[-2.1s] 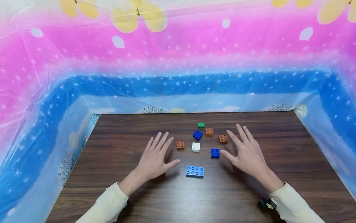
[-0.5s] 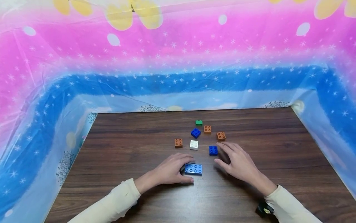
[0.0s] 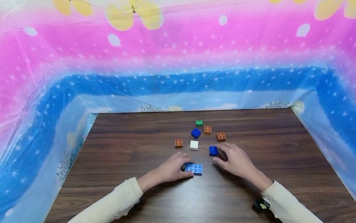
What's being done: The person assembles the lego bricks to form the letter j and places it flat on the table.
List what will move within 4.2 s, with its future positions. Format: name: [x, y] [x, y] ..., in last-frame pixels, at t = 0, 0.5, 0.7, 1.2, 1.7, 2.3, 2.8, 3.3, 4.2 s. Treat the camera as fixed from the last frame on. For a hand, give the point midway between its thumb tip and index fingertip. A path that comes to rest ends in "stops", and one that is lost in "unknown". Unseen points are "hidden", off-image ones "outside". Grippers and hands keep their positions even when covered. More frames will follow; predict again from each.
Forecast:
long light blue brick: [194, 169] [193, 164] [193, 163] stops
dark blue square brick: [214, 151] [214, 151] [214, 151] [214, 151] [214, 151] [208, 153] [202, 157] stops
right hand: [209, 149] [207, 149] [207, 149] [207, 148] [207, 149] [201, 150] [196, 154] stops

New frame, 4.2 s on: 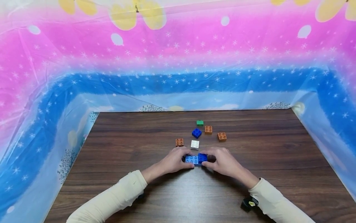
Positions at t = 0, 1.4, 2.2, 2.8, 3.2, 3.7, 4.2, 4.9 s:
left hand: [191, 158] [191, 158] [191, 158] [191, 158] [189, 156] [182, 146] [178, 140] [177, 140]

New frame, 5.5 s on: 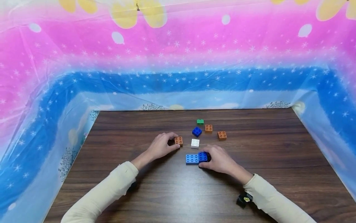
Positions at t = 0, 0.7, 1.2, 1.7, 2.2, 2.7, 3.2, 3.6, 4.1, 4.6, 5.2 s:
orange square brick: [179, 141] [181, 144] [185, 154] [185, 156] stops
left hand: [176, 139] [180, 144] [184, 152] [183, 154] [184, 154] [184, 154] [184, 155] [184, 155] [184, 156] [184, 155] [191, 155]

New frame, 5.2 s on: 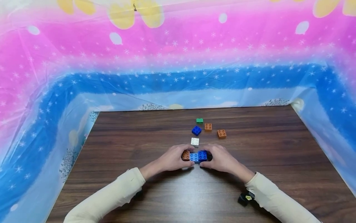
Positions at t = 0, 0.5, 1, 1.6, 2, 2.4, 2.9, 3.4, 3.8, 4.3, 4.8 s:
white square brick: [195, 142] [195, 142] [195, 142] [195, 142] [195, 142] [195, 142] [196, 140] [201, 136] [204, 135] [205, 135] [205, 138]
right hand: [195, 154] [204, 151] [207, 143] [199, 139] [195, 140] [193, 141] [194, 140] [198, 136] [200, 134] [202, 134] [202, 137]

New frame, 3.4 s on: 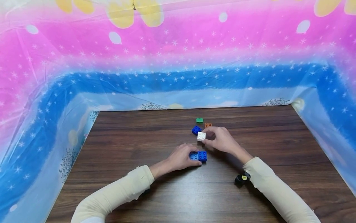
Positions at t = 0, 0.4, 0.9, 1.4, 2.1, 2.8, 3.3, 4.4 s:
white square brick: [201, 136] [204, 135] [205, 135] [205, 138] [205, 146] [203, 151] stops
right hand: [198, 136] [200, 134] [202, 134] [202, 137] [201, 145] [199, 150] stops

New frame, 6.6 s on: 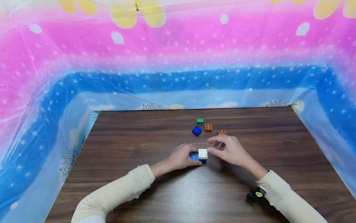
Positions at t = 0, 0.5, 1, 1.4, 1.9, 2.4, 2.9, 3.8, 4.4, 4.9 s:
orange square brick: [222, 133] [222, 133] [222, 133] [222, 133] [222, 133] [222, 134] [221, 133] [213, 137] [207, 145] [205, 149]
right hand: [203, 144] [210, 135] [216, 132] [217, 131] [215, 131] [215, 132] [214, 132] [206, 137] [201, 144] [198, 148]

